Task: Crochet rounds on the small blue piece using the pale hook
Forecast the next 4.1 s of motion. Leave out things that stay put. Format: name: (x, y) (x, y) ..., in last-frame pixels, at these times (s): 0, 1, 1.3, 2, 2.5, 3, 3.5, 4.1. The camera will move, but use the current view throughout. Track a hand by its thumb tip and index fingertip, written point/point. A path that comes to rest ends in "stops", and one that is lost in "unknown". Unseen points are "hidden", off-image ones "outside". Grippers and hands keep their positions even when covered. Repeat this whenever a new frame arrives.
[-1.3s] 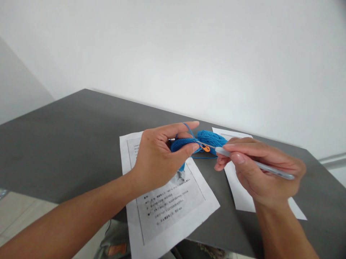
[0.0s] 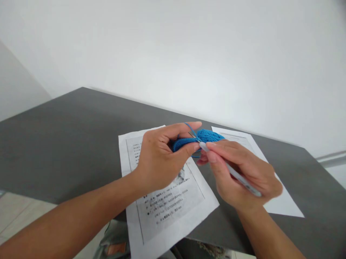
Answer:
small blue crochet piece with orange stitch marker: (183, 144) (180, 153) (180, 152) (176, 152) (175, 150) (175, 139) (177, 142) (180, 154)
pale crochet hook: (224, 163) (216, 167) (217, 166) (204, 149) (203, 151) (203, 156) (236, 156) (218, 149)
left hand: (199, 141)/(202, 135) (205, 135)/(197, 120) (204, 138)/(195, 121) (196, 138)/(193, 122) (193, 135)/(193, 125) (186, 143)/(194, 139) (196, 149)/(201, 140) (199, 143)/(198, 128)
right hand: (203, 155)/(203, 146) (197, 161)/(196, 151) (202, 161)/(202, 149) (207, 165)/(203, 154) (215, 173)/(202, 160) (216, 172)/(204, 166) (231, 151)/(226, 147) (215, 136)/(205, 138)

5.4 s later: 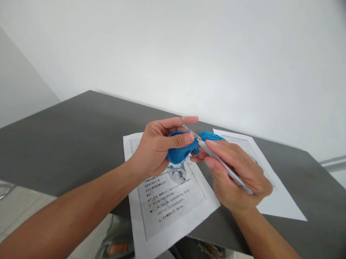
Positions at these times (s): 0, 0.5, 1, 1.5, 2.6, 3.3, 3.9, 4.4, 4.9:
small blue crochet piece with orange stitch marker: (180, 152) (180, 151) (178, 152) (175, 151) (170, 154) (172, 156) (183, 153) (186, 155) (185, 158)
pale crochet hook: (217, 158) (230, 157) (234, 158) (233, 162) (232, 172) (238, 164) (216, 146) (218, 144) (221, 148)
left hand: (202, 137)/(198, 121) (205, 139)/(201, 122) (201, 141)/(202, 126) (195, 144)/(198, 132) (189, 149)/(191, 142) (193, 153)/(193, 147) (205, 147)/(200, 139) (206, 149)/(201, 142) (206, 149)/(201, 128)
right hand: (201, 158)/(208, 143) (211, 155)/(214, 143) (215, 158)/(219, 145) (217, 163)/(217, 150) (212, 170)/(206, 159) (219, 163)/(219, 153) (213, 142)/(208, 138) (221, 140)/(214, 137) (219, 146)/(214, 140)

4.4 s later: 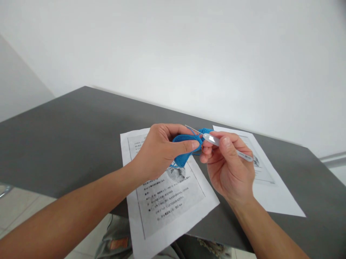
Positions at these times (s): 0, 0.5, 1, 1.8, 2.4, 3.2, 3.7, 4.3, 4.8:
small blue crochet piece with orange stitch marker: (184, 155) (183, 158) (183, 142) (181, 141) (179, 138) (183, 152) (179, 150) (176, 146) (177, 134)
pale crochet hook: (218, 142) (222, 147) (233, 153) (240, 157) (230, 162) (211, 163) (213, 162) (202, 148) (239, 164)
left hand: (205, 148)/(201, 140) (206, 148)/(201, 125) (203, 147)/(200, 125) (197, 143)/(199, 124) (193, 135)/(197, 124) (208, 138)/(197, 118) (205, 136)/(196, 120) (193, 134)/(191, 119) (190, 141)/(196, 132)
right hand: (222, 138)/(215, 136) (220, 145)/(215, 138) (227, 152)/(224, 144) (221, 155)/(223, 145) (207, 155)/(204, 143) (197, 155)/(194, 144) (197, 158)/(197, 147) (208, 167)/(201, 154) (219, 157)/(217, 150)

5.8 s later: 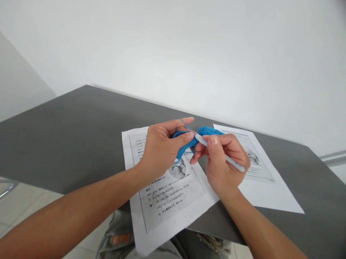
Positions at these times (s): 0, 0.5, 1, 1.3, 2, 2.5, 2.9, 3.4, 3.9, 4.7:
small blue crochet piece with orange stitch marker: (184, 147) (179, 145) (177, 143) (174, 144) (171, 146) (184, 150) (185, 152) (184, 138) (184, 138) (180, 136)
pale crochet hook: (212, 147) (211, 152) (224, 150) (229, 154) (232, 150) (216, 141) (218, 140) (224, 145) (232, 149) (234, 154)
left hand: (200, 135)/(195, 125) (198, 130)/(194, 114) (195, 131)/(194, 119) (193, 133)/(193, 123) (189, 139)/(191, 132) (205, 142)/(201, 131) (203, 142)/(201, 133) (203, 142)/(200, 121) (201, 141)/(199, 122) (195, 133)/(197, 122)
right hand: (208, 138)/(204, 144) (195, 151)/(200, 134) (207, 150)/(214, 137) (211, 153)/(214, 141) (223, 147)/(221, 140) (216, 133)/(208, 133) (221, 136)/(215, 133) (220, 142)/(217, 136) (224, 147)/(221, 140) (214, 153)/(215, 141)

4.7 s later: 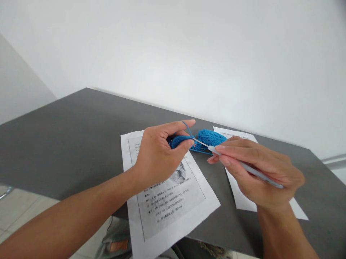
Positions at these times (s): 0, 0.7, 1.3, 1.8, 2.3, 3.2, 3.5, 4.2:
small blue crochet piece with orange stitch marker: (180, 141) (184, 142) (184, 154) (183, 154) (178, 151) (173, 146) (173, 133) (184, 154)
pale crochet hook: (236, 161) (225, 157) (213, 161) (211, 165) (213, 167) (199, 148) (197, 151) (219, 155)
left hand: (194, 138)/(197, 127) (205, 140)/(201, 127) (205, 143)/(196, 120) (207, 142)/(198, 118) (205, 140)/(196, 117) (191, 133)/(191, 117) (183, 133)/(190, 136) (200, 143)/(201, 133)
right hand: (215, 159)/(216, 148) (212, 149)/(211, 144) (199, 157)/(201, 145) (195, 159)/(195, 149) (198, 162)/(196, 151) (203, 165)/(194, 157) (206, 168)/(193, 162) (214, 142)/(209, 143)

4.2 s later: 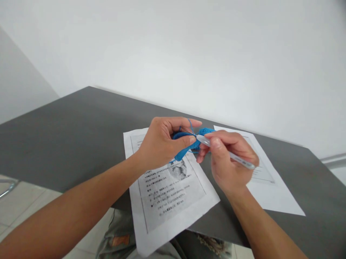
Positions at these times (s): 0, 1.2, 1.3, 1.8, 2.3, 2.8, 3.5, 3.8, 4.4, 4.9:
small blue crochet piece with orange stitch marker: (185, 150) (182, 149) (181, 148) (180, 145) (177, 143) (175, 143) (175, 148) (176, 148) (186, 152) (186, 152)
pale crochet hook: (219, 150) (206, 159) (209, 160) (223, 152) (229, 151) (230, 156) (238, 154) (234, 146) (219, 139) (219, 140)
left hand: (200, 138)/(202, 129) (207, 131)/(199, 117) (207, 132)/(199, 116) (204, 134)/(198, 119) (197, 133)/(196, 124) (194, 136)/(194, 128) (197, 142)/(194, 137) (200, 141)/(197, 134) (207, 144)/(205, 136) (201, 145)/(201, 126)
right hand: (214, 137)/(209, 138) (193, 154)/(194, 138) (195, 155)/(196, 139) (207, 153)/(210, 138) (212, 153)/(215, 139) (211, 157)/(210, 144) (219, 157)/(221, 147) (234, 143)/(228, 138) (222, 134)/(215, 134) (223, 137)/(215, 133)

